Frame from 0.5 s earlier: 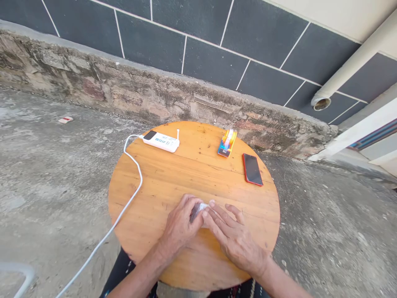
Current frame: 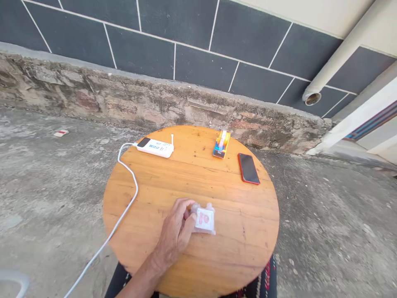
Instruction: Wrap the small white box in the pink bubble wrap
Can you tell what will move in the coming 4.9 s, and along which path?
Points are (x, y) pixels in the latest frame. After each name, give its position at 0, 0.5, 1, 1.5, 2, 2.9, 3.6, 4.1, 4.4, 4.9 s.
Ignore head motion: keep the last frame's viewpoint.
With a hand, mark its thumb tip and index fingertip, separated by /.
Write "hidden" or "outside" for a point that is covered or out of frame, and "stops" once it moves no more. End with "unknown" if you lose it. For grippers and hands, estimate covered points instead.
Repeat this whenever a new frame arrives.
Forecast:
left hand: (194, 213)/(198, 205) (192, 222)/(197, 204) (197, 228)/(203, 198) (200, 226)/(201, 197) (194, 229)/(193, 197) (186, 226)/(192, 217) (192, 221)/(198, 224) (191, 215)/(194, 219) (191, 215)/(195, 220) (192, 226)/(195, 229)

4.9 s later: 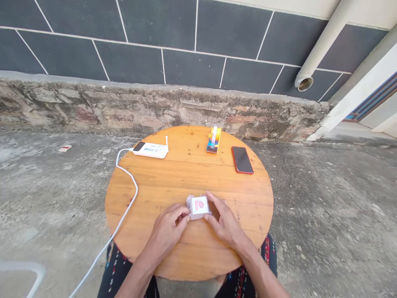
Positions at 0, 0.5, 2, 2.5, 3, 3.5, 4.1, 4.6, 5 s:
left hand: (187, 217)/(190, 219) (181, 208)/(180, 195) (193, 219)/(187, 194) (191, 218)/(184, 194) (194, 214)/(189, 193) (192, 218)/(190, 197) (198, 214)/(193, 195) (197, 217)/(192, 195) (181, 219)/(183, 209)
right hand: (208, 216)/(208, 192) (207, 217)/(207, 193) (211, 213)/(213, 190) (213, 221)/(215, 194) (204, 215)/(204, 190) (218, 218)/(215, 207) (211, 221)/(206, 222) (215, 221)/(210, 220) (219, 221)/(214, 214)

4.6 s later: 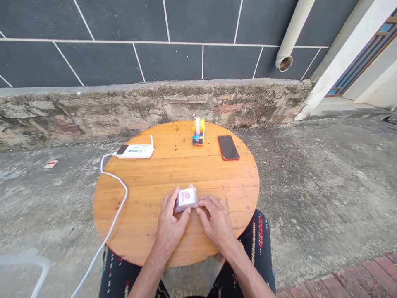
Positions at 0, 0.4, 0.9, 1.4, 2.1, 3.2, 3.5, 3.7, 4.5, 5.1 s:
left hand: (185, 208)/(178, 188) (169, 212)/(170, 203) (177, 207)/(178, 202) (164, 210)/(165, 202) (174, 210)/(178, 206) (168, 210)/(173, 206) (172, 207)/(177, 206) (175, 205)/(178, 207) (177, 206)/(178, 192) (181, 196)/(179, 186)
right hand: (202, 208)/(197, 208) (206, 207)/(200, 202) (199, 207)/(195, 207) (207, 205)/(203, 200) (200, 211)/(195, 200) (201, 208)/(197, 199) (194, 206)/(192, 186) (193, 203)/(191, 186) (195, 203)/(191, 190) (196, 194)/(190, 187)

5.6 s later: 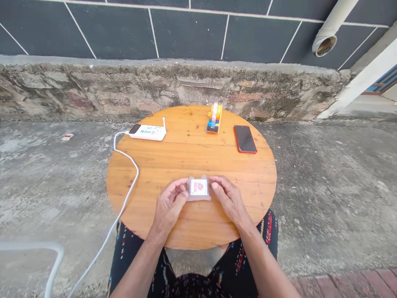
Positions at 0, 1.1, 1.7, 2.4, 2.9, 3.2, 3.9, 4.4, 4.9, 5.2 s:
pink bubble wrap sheet: (198, 190) (198, 190) (199, 191) (198, 185) (199, 179) (198, 178) (200, 178) (199, 179) (202, 180) (205, 180)
left hand: (188, 191)/(189, 182) (190, 194)/(194, 182) (190, 195)/(193, 182) (190, 198)/(191, 177) (190, 200)/(192, 178) (186, 204)/(192, 179) (188, 207)/(195, 184) (188, 204)/(194, 183) (183, 160)/(186, 155) (195, 153)/(197, 154)
right hand: (214, 184)/(209, 179) (201, 185)/(197, 187) (203, 176)/(200, 179) (203, 159)/(202, 163) (204, 146)/(206, 151) (205, 136)/(207, 141) (205, 132)/(205, 138) (196, 153)/(201, 151) (211, 152)/(209, 156) (210, 152)/(209, 157)

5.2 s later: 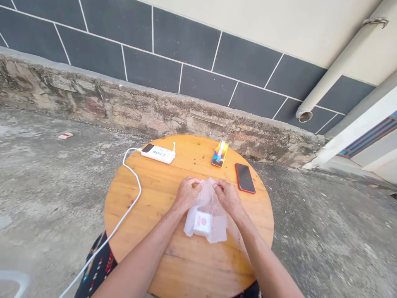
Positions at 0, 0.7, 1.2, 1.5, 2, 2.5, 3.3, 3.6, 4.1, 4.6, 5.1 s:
small white box with red logo: (202, 223) (202, 223) (202, 223) (202, 223) (202, 223) (202, 223) (202, 223) (202, 223) (214, 217) (253, 210) (251, 212)
pink bubble wrap sheet: (207, 214) (207, 209) (206, 206) (203, 205) (201, 205) (204, 218) (197, 224) (195, 226) (198, 226) (199, 225) (198, 213)
left hand: (201, 183)/(202, 185) (203, 189)/(196, 193) (184, 190)/(182, 194) (178, 185)/(183, 177) (185, 192)/(191, 193) (186, 194)/(191, 195) (186, 196)/(191, 197) (186, 196)/(191, 197) (186, 195)/(191, 199) (188, 195)/(191, 198) (193, 194)/(199, 191)
right hand: (216, 185)/(214, 190) (224, 185)/(225, 193) (225, 185)/(223, 190) (229, 184)/(227, 185) (207, 211)/(206, 207) (210, 272)/(207, 269) (193, 272)/(185, 271) (217, 246)/(207, 241) (220, 224)/(218, 207) (241, 225)/(238, 214) (210, 225)/(206, 211)

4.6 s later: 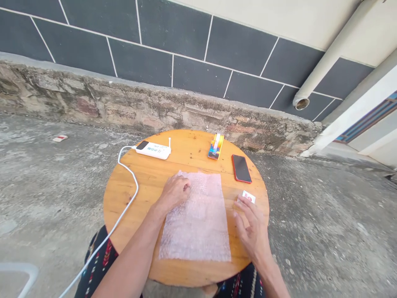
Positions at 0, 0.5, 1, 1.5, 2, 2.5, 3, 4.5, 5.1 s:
pink bubble wrap sheet: (197, 216) (195, 205) stops
left hand: (184, 189)/(187, 192) (189, 188)/(195, 184) (192, 195)/(200, 193) (190, 195)/(199, 193) (189, 195)/(199, 193) (188, 196)/(199, 192) (193, 210)/(200, 210) (187, 203)/(195, 197) (187, 204)/(194, 198)
right hand: (236, 214)/(233, 203) (207, 216)/(202, 203) (204, 209)/(198, 199) (205, 222)/(200, 214) (200, 246)/(191, 238) (208, 210)/(207, 197) (208, 210)/(207, 197) (211, 258)/(201, 248) (212, 222)/(206, 211)

